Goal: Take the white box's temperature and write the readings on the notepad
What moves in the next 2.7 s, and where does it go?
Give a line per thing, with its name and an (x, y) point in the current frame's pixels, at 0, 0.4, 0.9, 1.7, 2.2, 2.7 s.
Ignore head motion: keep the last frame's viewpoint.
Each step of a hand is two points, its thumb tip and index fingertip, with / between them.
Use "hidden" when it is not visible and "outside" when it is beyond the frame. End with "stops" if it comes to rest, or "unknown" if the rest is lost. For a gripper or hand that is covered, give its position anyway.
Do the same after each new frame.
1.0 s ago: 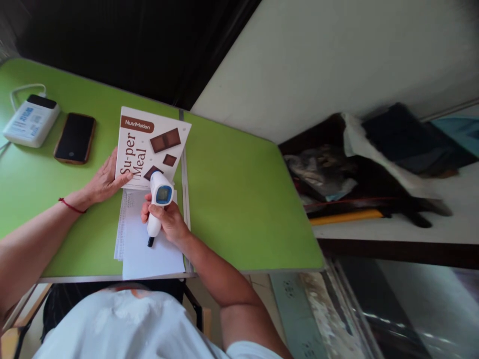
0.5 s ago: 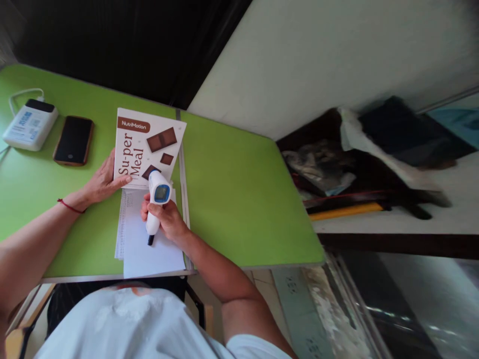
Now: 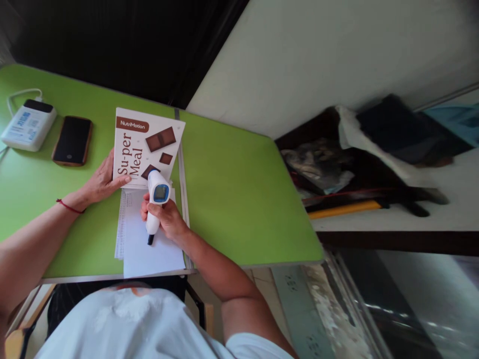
white and blue infrared thermometer: (157, 196) (157, 197) (157, 196) (192, 180) stops
left hand: (131, 179)/(130, 155) (133, 186)/(130, 155) (125, 187)/(128, 154) (128, 179)/(122, 151) (103, 162)/(106, 146) (94, 134)/(86, 114)
right hand: (145, 205)/(145, 202) (145, 205)/(145, 203) (146, 205)/(145, 202) (188, 190)/(194, 185) stops

